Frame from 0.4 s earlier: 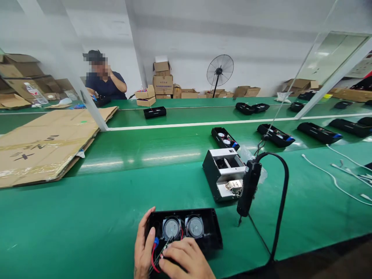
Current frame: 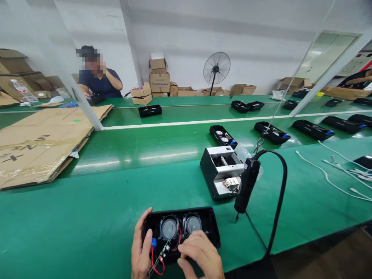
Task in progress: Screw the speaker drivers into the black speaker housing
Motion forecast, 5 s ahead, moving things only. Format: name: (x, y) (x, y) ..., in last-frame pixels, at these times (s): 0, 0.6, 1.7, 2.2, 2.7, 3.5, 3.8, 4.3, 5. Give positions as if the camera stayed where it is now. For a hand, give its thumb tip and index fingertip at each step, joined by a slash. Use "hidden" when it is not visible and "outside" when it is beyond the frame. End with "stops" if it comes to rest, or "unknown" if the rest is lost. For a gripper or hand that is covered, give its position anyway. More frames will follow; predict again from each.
black speaker housing with two drivers: (181, 232) (182, 230) (183, 229) (183, 230) (183, 231) (177, 214) (176, 213) (181, 220) (183, 222)
black electric screwdriver: (247, 186) (247, 186) (247, 186) (247, 186) (247, 186) (247, 186) (247, 186) (247, 186) (270, 191)
narrow circuit board with red wires: (161, 255) (157, 242) (168, 240) hidden hidden hidden hidden hidden hidden
left hand: (147, 228)/(147, 213) (147, 228)/(148, 213) (153, 232)/(149, 214) (164, 246)/(170, 242) (172, 250)/(174, 241) (174, 224)/(159, 214) (174, 225)/(159, 215) (168, 235)/(166, 226) (169, 234)/(170, 237)
right hand: (181, 260)/(175, 257) (161, 261)/(156, 241) (189, 237)/(177, 244) (183, 253)/(172, 252) unknown

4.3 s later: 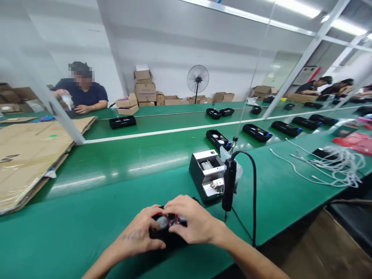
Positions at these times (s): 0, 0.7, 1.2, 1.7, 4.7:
black electric screwdriver: (229, 184) (250, 187) (230, 174) (253, 173) (237, 209)
left hand: (162, 247)/(160, 237) (163, 246)/(164, 249) (170, 242)/(168, 245) (177, 241)/(172, 245) (168, 244)/(165, 249)
right hand: (175, 225)/(168, 215) (235, 181)/(242, 179) (215, 176)/(221, 175) (230, 167)/(238, 166) (204, 206)/(210, 195)

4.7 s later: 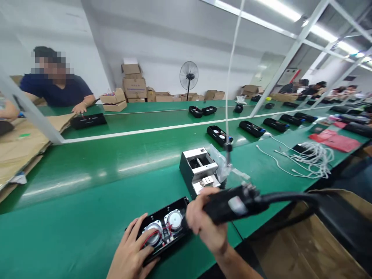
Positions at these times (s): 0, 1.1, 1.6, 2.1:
black speaker housing with two drivers: (163, 231) (156, 237) stops
black electric screwdriver: (224, 208) (221, 215) (210, 230) (199, 245)
left hand: (157, 246)/(154, 251) (172, 241)/(170, 241) (171, 243)/(168, 246) (169, 240)/(171, 248)
right hand: (191, 206)/(198, 195) (194, 217)/(199, 207) unknown

